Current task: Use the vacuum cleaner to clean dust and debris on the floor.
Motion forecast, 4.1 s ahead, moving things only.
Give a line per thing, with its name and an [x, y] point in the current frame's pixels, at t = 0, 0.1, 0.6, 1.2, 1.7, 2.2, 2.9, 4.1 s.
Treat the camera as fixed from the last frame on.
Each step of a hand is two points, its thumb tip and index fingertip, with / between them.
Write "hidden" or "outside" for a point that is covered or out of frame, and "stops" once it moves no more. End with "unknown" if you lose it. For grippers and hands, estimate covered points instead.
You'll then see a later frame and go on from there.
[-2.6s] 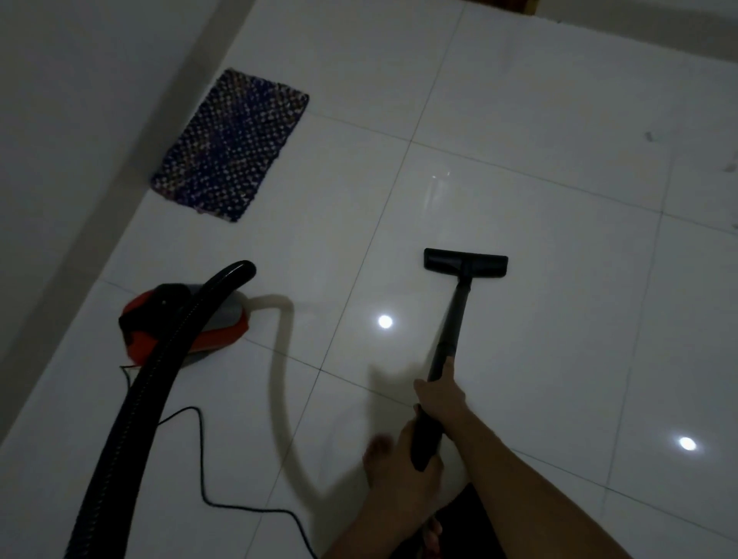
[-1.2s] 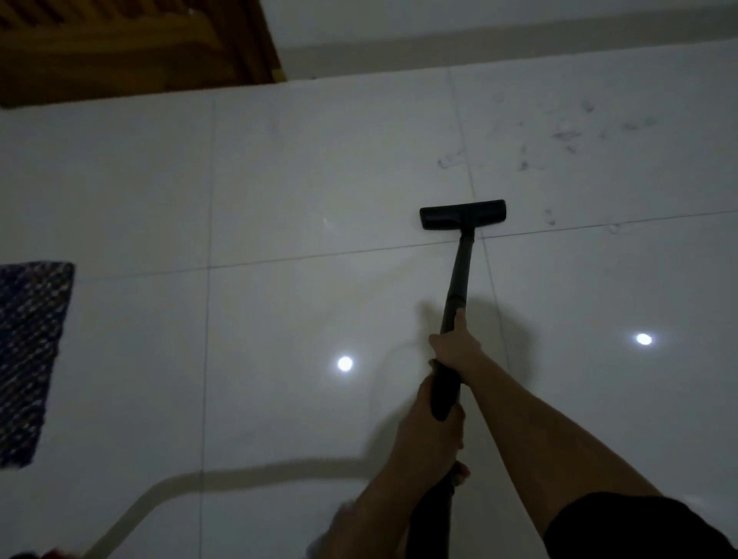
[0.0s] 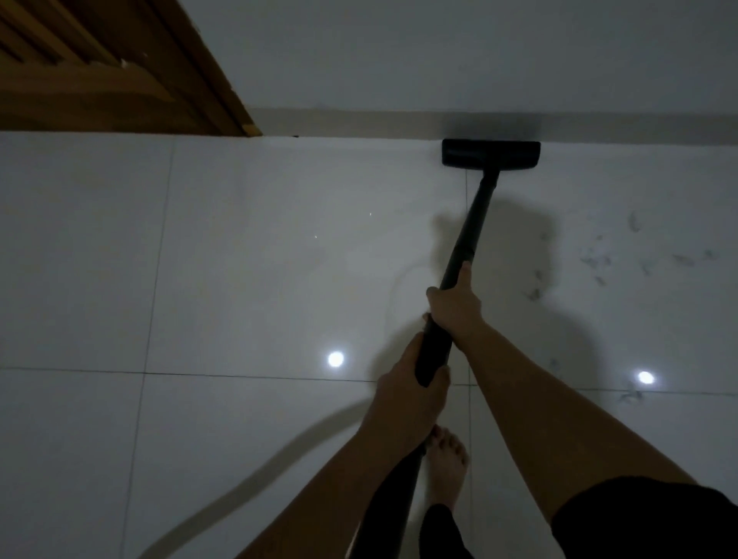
black vacuum extension tube with floor nozzle: [462, 259] [475, 247] [561, 249] [611, 361] [649, 501] [686, 543] outside outside
black ribbed vacuum hose: [386, 519] [407, 509] [501, 509] outside outside outside outside outside
left hand: [445, 362]/[432, 324] [465, 354]/[450, 316] [564, 351]/[548, 318] [629, 504]/[608, 450] outside outside outside outside
right hand: [431, 293]/[466, 260] [444, 284]/[479, 252] [522, 284]/[552, 251] [558, 386]/[590, 346] [581, 503]/[610, 446] [615, 550]/[644, 481] outside outside

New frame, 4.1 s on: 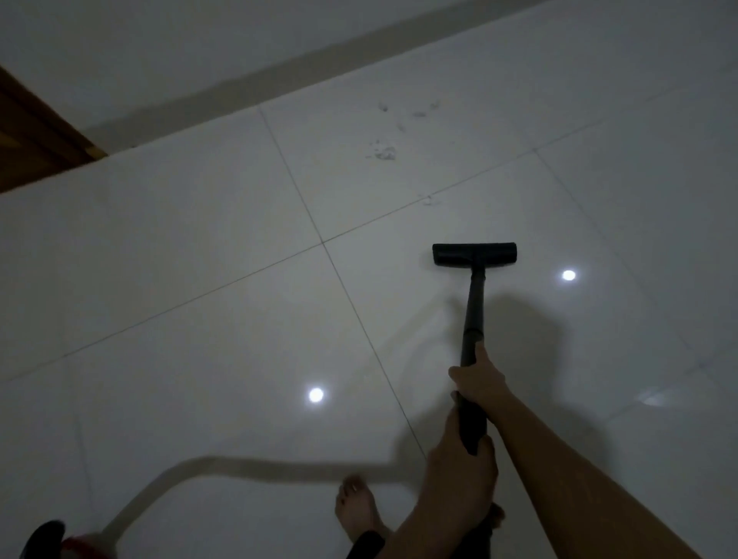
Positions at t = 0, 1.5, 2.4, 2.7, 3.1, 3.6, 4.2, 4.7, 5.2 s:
black vacuum extension tube with floor nozzle: [473, 337] [389, 178] [358, 86] [356, 67] [365, 46] [390, 29] [415, 25] [424, 67] [446, 75]
black ribbed vacuum hose: [473, 545] [406, 320] [372, 185] [362, 165] [374, 146] [410, 128] [439, 122] [453, 173] [479, 189]
left hand: [484, 422]/[479, 397] [404, 226]/[393, 217] [367, 116]/[358, 116] [362, 92]/[354, 92] [371, 70]/[364, 69] [401, 49]/[393, 52] [430, 40]/[418, 44] [439, 85]/[440, 84] [466, 94]/[465, 95]
right hand: [455, 372]/[478, 337] [381, 215]/[393, 192] [354, 121]/[367, 106] [351, 101]/[365, 87] [360, 79]/[373, 66] [385, 62]/[395, 48] [408, 61]/[418, 48] [418, 105]/[428, 90] [439, 114]/[448, 96]

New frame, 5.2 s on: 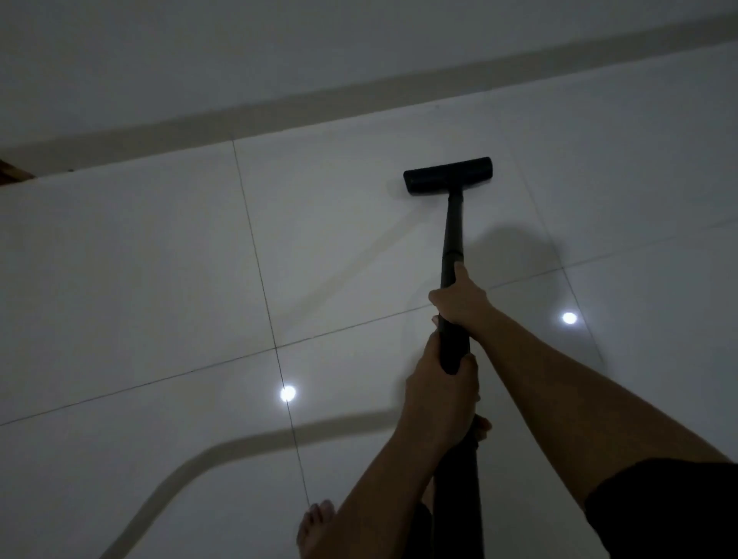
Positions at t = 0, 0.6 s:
black vacuum extension tube with floor nozzle: [452, 260] [430, 359]
black ribbed vacuum hose: [458, 513] outside
left hand: [469, 352]/[469, 334] [440, 483]/[444, 456]
right hand: [434, 296]/[457, 258] [412, 385]/[440, 343]

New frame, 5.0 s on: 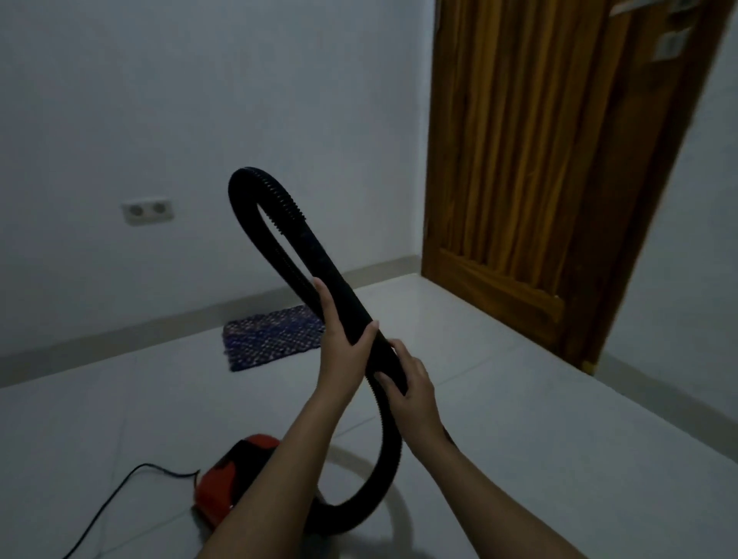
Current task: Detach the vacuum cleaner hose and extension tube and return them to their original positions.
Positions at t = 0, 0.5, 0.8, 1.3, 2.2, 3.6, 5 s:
black vacuum extension tube with floor nozzle: [398, 380] [341, 391] [351, 396] [405, 412] [402, 403] [414, 401] [501, 395]
black ribbed vacuum hose: [294, 277] [321, 345] [326, 332] [393, 326] [373, 322] [370, 333] [440, 283]
red and black vacuum cleaner body: [254, 490] [254, 490] [254, 490] [254, 490] [254, 490] [390, 535] outside
left hand: [376, 319]/[316, 271] [301, 336]/[250, 306] [315, 341]/[258, 313] [368, 348]/[320, 318] [372, 357]/[333, 329] [331, 481]/[314, 493] [425, 506]/[428, 488]
right hand: [380, 370]/[387, 337] [357, 374]/[365, 358] [371, 384]/[373, 365] [455, 391]/[454, 364] [379, 408]/[403, 367] [394, 407]/[410, 362] [483, 399]/[486, 351]

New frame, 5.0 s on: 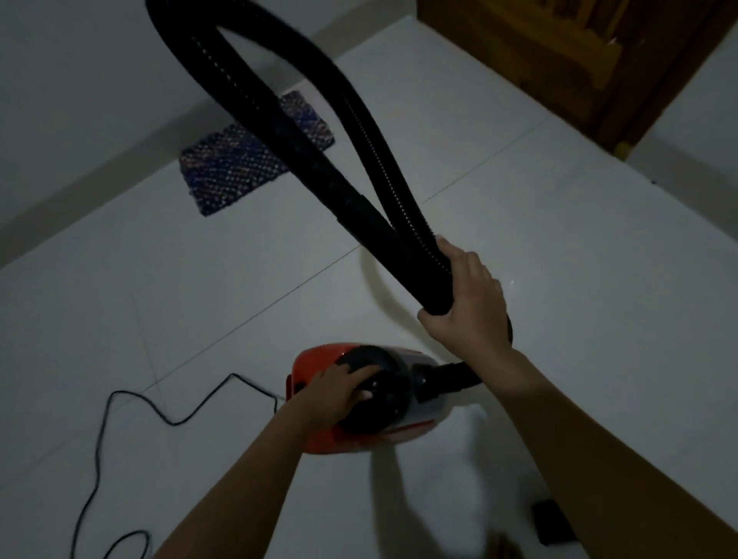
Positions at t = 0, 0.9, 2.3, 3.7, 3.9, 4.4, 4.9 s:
black vacuum extension tube with floor nozzle: [444, 302] outside [171, 23] outside [163, 3] [178, 9] [167, 9]
black ribbed vacuum hose: [363, 133] outside outside outside outside outside outside
red and black vacuum cleaner body: [367, 398] [109, 106] [171, 108] [163, 109] stops
left hand: [366, 391]/[375, 366] [124, 101]/[139, 93] [185, 101]/[187, 90] [185, 99]/[185, 92] stops
right hand: [421, 309]/[436, 237] outside outside outside outside outside outside

